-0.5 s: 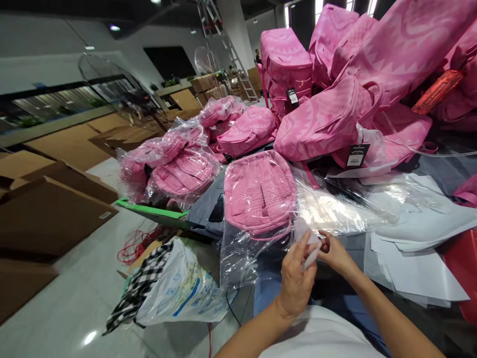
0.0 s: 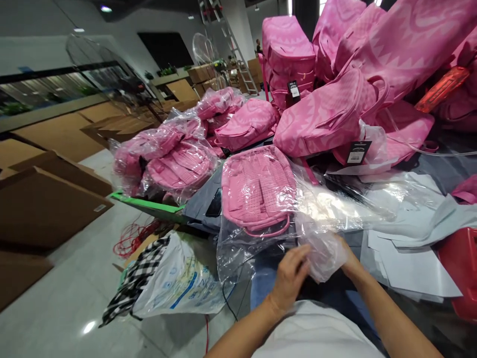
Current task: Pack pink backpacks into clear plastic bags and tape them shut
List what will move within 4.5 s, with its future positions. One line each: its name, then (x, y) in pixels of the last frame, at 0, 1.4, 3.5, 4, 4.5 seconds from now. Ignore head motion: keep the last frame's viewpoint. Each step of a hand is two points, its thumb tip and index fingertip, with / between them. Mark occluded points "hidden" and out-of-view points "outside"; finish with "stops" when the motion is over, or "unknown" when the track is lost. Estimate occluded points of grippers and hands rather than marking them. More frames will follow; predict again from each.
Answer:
white tissue wrap with hang tags: (320, 251) (321, 252) (301, 259) (300, 257) (298, 254)
left hand: (311, 266)/(314, 251) (294, 241)/(299, 232) (302, 236)/(305, 238) unknown
right hand: (320, 239)/(320, 243) (325, 246)/(322, 250) (308, 238)/(305, 244) (340, 237)/(324, 240) (312, 238)/(314, 238)

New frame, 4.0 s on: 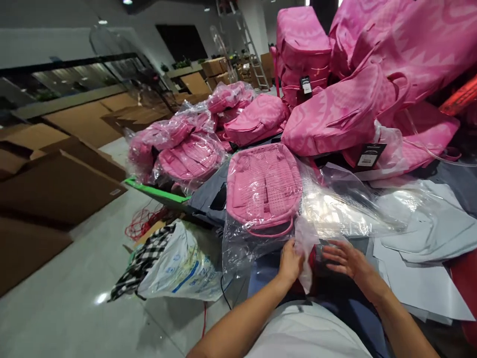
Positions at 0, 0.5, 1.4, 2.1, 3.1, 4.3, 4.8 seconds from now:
clear plastic bag: (262, 210) (263, 209) (261, 210) (261, 210) (275, 207) (275, 217) (277, 212)
white tissue wrap with hang tags: (299, 257) (298, 254) (317, 242) (317, 279) hidden hidden hidden
right hand: (344, 242)/(326, 243) (313, 240)/(316, 240) (325, 253)/(318, 247) (327, 258)/(326, 239) (340, 233)/(338, 221) (364, 261)/(370, 258) (342, 231)/(350, 239)

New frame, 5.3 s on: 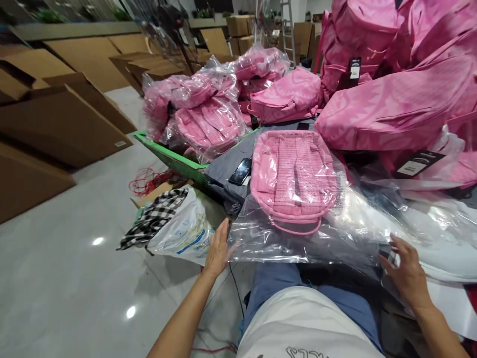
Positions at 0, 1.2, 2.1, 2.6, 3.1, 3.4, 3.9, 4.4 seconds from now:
clear plastic bag: (300, 201) (300, 192) (302, 192) (302, 189) (289, 185) (286, 180) (287, 182) (297, 186)
left hand: (239, 237)/(230, 221) (241, 209)/(241, 208) (292, 220)/(291, 221) (298, 208)/(291, 210) (301, 208)/(292, 211) (301, 209)/(289, 208) (301, 211)/(289, 208) (298, 208)/(292, 209)
right hand: (381, 249)/(389, 235) (377, 214)/(368, 218) (388, 220)/(377, 223) (374, 210)/(368, 218) outside outside outside (336, 235)/(345, 238)

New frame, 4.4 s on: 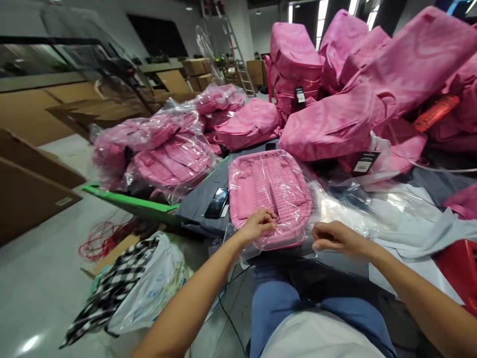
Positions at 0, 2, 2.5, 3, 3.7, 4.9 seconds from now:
pink backpack: (270, 196) (265, 198) (265, 198) (266, 198) (270, 194) (280, 197)
left hand: (277, 225)/(272, 228) (254, 232)/(244, 236) unknown

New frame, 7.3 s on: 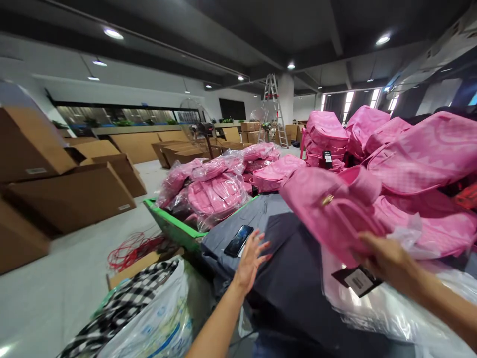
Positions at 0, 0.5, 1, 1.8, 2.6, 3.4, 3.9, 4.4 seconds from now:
pink backpack: (332, 209) (306, 300) (306, 288) (293, 270) (295, 267) (294, 275) (302, 277) (302, 268)
left hand: (254, 237)/(258, 229) (255, 292)/(250, 267) (285, 233)/(281, 229) (240, 242)/(238, 235) (236, 219)/(234, 228) (242, 201)/(237, 201) (285, 215)/(282, 207) (327, 228)/(330, 229)
right hand: (353, 249)/(356, 255) outside (289, 228)/(286, 232) (241, 226)/(238, 226) (241, 233)/(246, 235) (257, 225)/(258, 223) (320, 244)/(321, 251) (321, 216)/(329, 219)

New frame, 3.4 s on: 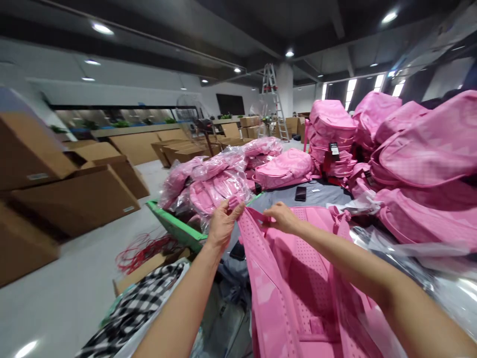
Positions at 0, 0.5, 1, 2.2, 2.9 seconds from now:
pink backpack: (309, 283) (315, 281) (315, 271) (316, 299) (314, 272)
left hand: (247, 204)/(242, 203) (293, 215)/(290, 206) (341, 229)/(344, 230) (349, 315)/(353, 315) (297, 220)/(292, 210)
right hand: (264, 227)/(265, 226) (339, 251)/(340, 258) (337, 217)/(346, 219) (315, 210)/(315, 203) (315, 221)/(315, 212)

